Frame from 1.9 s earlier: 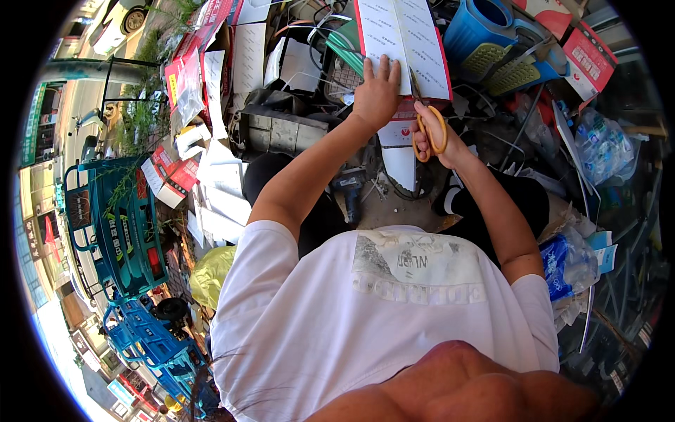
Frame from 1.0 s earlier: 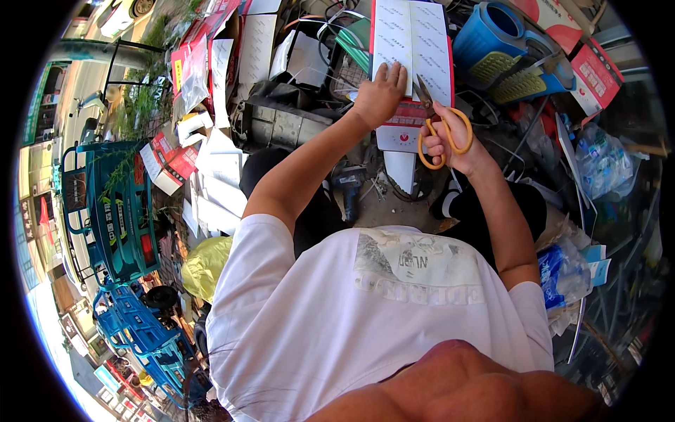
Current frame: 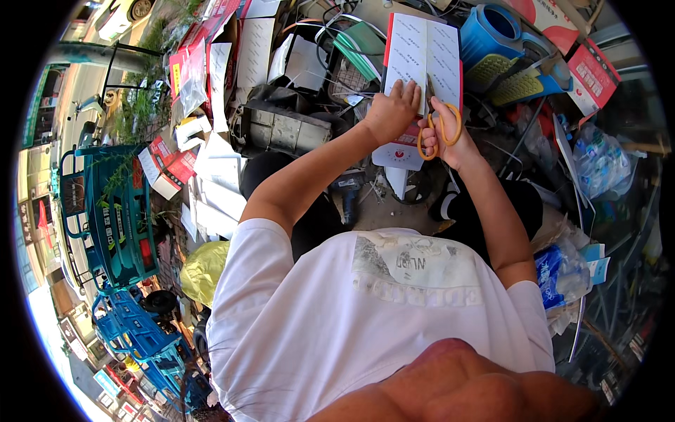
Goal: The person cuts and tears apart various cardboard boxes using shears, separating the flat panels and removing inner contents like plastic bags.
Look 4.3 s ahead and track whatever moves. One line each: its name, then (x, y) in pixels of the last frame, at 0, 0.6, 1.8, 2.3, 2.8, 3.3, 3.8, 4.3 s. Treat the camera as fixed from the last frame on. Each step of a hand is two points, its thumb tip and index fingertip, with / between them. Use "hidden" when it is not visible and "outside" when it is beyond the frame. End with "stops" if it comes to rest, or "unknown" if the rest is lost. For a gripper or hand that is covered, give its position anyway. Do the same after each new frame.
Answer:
orange-handled shears: (436, 118) (438, 115) (480, 94) (452, 100) (463, 87) (476, 98) (499, 93) (511, 87)
red and white battery box: (421, 79) (420, 82) (425, 119) (424, 120) (420, 114) (424, 112) (420, 84) (438, 91)
left hand: (405, 108)/(414, 87) (410, 112)/(418, 91) (396, 118)/(412, 103) (415, 121)/(424, 108) (412, 95)/(415, 80) (393, 76)/(396, 68) (343, 45)/(343, 40) (356, 109)/(360, 105)
right hand: (435, 94)/(423, 122) (433, 95)/(429, 123) (466, 98)/(483, 100) (442, 105)/(467, 105) (457, 98)/(478, 93) (470, 101)/(492, 102) (492, 89)/(503, 91) (501, 85)/(519, 84)

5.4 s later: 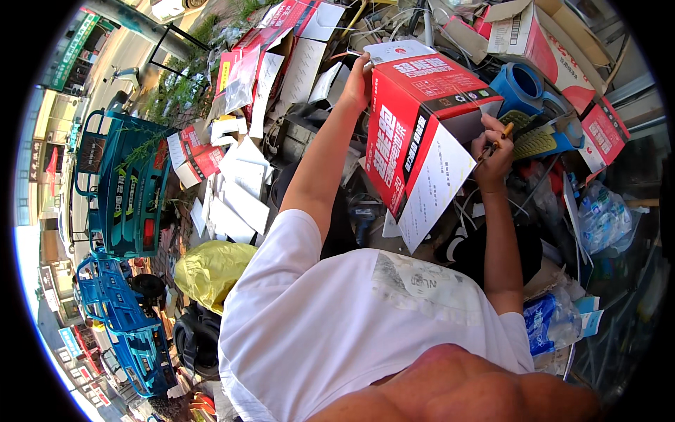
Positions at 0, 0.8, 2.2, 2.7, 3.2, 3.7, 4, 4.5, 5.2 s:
orange-handled shears: (498, 140) (498, 157) (463, 171) (469, 156) (477, 149) (486, 143) (494, 144) (500, 142) (530, 151)
red and white battery box: (424, 121) (409, 94) (428, 99) (432, 93) (430, 92) (426, 99) (414, 98) (412, 92) (455, 99)
left hand: (366, 54)/(387, 62) (366, 67)/(370, 64) (388, 73)/(389, 70) (396, 77)/(397, 71) (395, 77)/(395, 72) (387, 71)/(392, 71) (363, 61)/(369, 62) (352, 61)/(358, 56) (403, 76)/(398, 73)
right hand: (479, 135)/(487, 131) (500, 150)/(485, 155) (466, 157)/(448, 171) (470, 139)/(456, 158) (479, 132)/(465, 151) (494, 128)/(476, 144) (503, 127)/(482, 146) (487, 131)/(484, 132) (503, 139)/(502, 127)

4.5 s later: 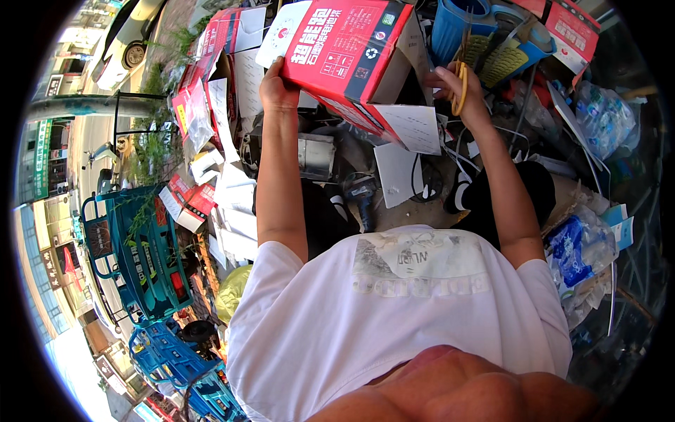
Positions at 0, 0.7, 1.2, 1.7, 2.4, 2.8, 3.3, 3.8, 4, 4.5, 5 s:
orange-handled shears: (461, 76) (497, 74) (495, 64) (466, 71) (451, 89) (436, 103) (410, 120) (403, 110) (401, 105) (388, 58) (364, 43)
red and white battery box: (348, 61) (393, 50) (383, 49) (362, 56) (371, 71) (372, 87) (360, 100) (337, 97) (325, 99) (301, 87) (295, 87)
left hand: (280, 57)/(285, 49) (329, 51)/(323, 50) (322, 59)/(316, 65) (367, 99)/(348, 44) (384, 94)/(392, 38) (391, 98)/(398, 38) (390, 136)/(384, 63) (390, 133)/(371, 82) (390, 125)/(362, 79) (344, 97)/(315, 65) (326, 96)/(296, 70)
right hand: (440, 70)/(440, 72) (463, 72)/(458, 59) (465, 58)/(481, 49) (441, 68)/(450, 62) (439, 91)/(446, 81) (433, 103)/(442, 93) (397, 127)/(409, 117) (382, 117)/(393, 106) (381, 109)/(387, 105) (368, 74)/(384, 47) (355, 69)/(367, 40)

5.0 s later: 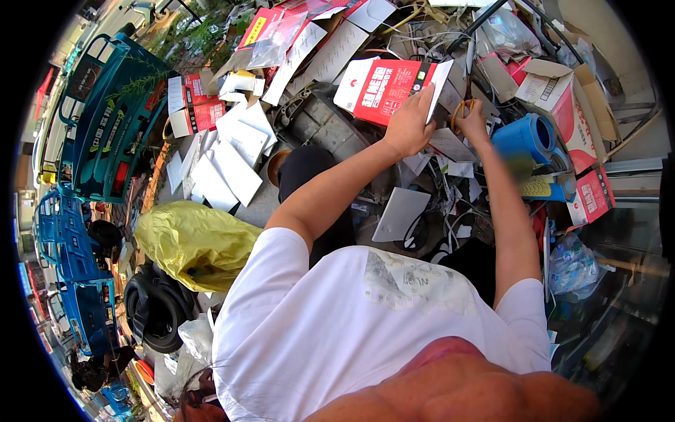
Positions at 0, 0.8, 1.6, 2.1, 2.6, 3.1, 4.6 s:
orange-handled shears: (464, 105) (481, 138) (457, 187) (453, 171) (408, 194) (535, 200) (515, 196)
red and white battery box: (399, 93) (410, 102) (393, 131) (388, 149) (399, 161) (396, 70) outside
left hand: (430, 123)/(427, 87) (403, 140)/(426, 114) (388, 153)/(382, 154) (386, 176)/(382, 171) (380, 190)/(378, 187) (353, 106)/(353, 98) (425, 74)/(426, 71)
right hand: (444, 117)/(465, 105) (473, 138)/(480, 129) (450, 187)/(457, 183) (435, 174)/(442, 169) (401, 195)/(408, 191) (527, 186)/(529, 189) (511, 186)/(506, 188)

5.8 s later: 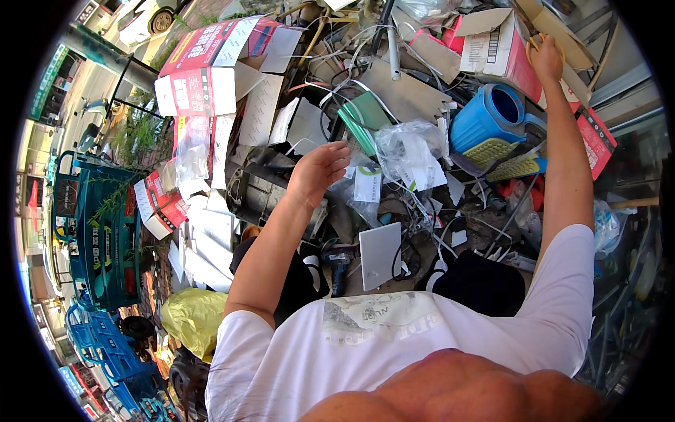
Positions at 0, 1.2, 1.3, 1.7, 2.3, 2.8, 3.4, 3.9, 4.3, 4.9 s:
orange-handled shears: (538, 44) hidden hidden (534, 129) (500, 194) (508, 183) (501, 199) (497, 186) stops
large Wahaha cardboard carton: (506, 55) (521, 68) (505, 76) (431, 148) (427, 207) (433, 214) (423, 207) (430, 205) (447, 220) (445, 219)
crumpled translucent plastic bag: hidden hidden hidden (429, 206) (429, 206) (429, 206) (429, 206) (420, 189) (420, 188) (386, 153)
left hand: (331, 149)/(342, 144) (342, 141)/(341, 131) (352, 139)/(337, 119) (379, 184)/(354, 141) (398, 224)/(412, 202) (393, 215)/(399, 209) (391, 225)/(392, 208) (420, 220)/(422, 212) (398, 155)/(397, 148) (340, 68)/(348, 69)

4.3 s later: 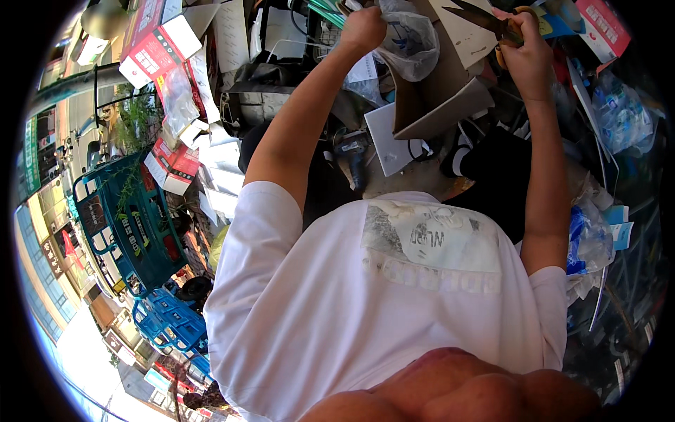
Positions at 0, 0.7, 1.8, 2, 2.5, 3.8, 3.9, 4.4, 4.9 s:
orange-handled shears: (498, 27) (497, 31) (483, 29) (463, 26) (476, 19) (458, 102) (460, 105) (460, 99) (455, 81)
large Wahaha cardboard carton: (438, 63) (428, 60) (420, 66) (423, 57) (412, 54) (350, 23) (350, 23) (359, 29) (364, 31)
crumpled translucent plastic bag: (406, 44) (345, 10) (303, 51) (299, 41) stops
left hand: (382, 24)/(380, 18) outside (320, 2)/outside (450, 80)/(432, 55) (381, 32)/(384, 34) (259, 17)/(275, 9) (258, 17)/(276, 10) (265, 16)/(281, 9) (276, 20)/(292, 14)
right hand: (500, 30)/(505, 18) (499, 22)/(505, 13) (494, 13)/(503, 9) (464, 7)/(475, 2) (470, 5)/(489, 11) (444, 104)/(458, 106) (445, 105)/(459, 109) (445, 89)/(455, 106) (439, 74)/(461, 82)

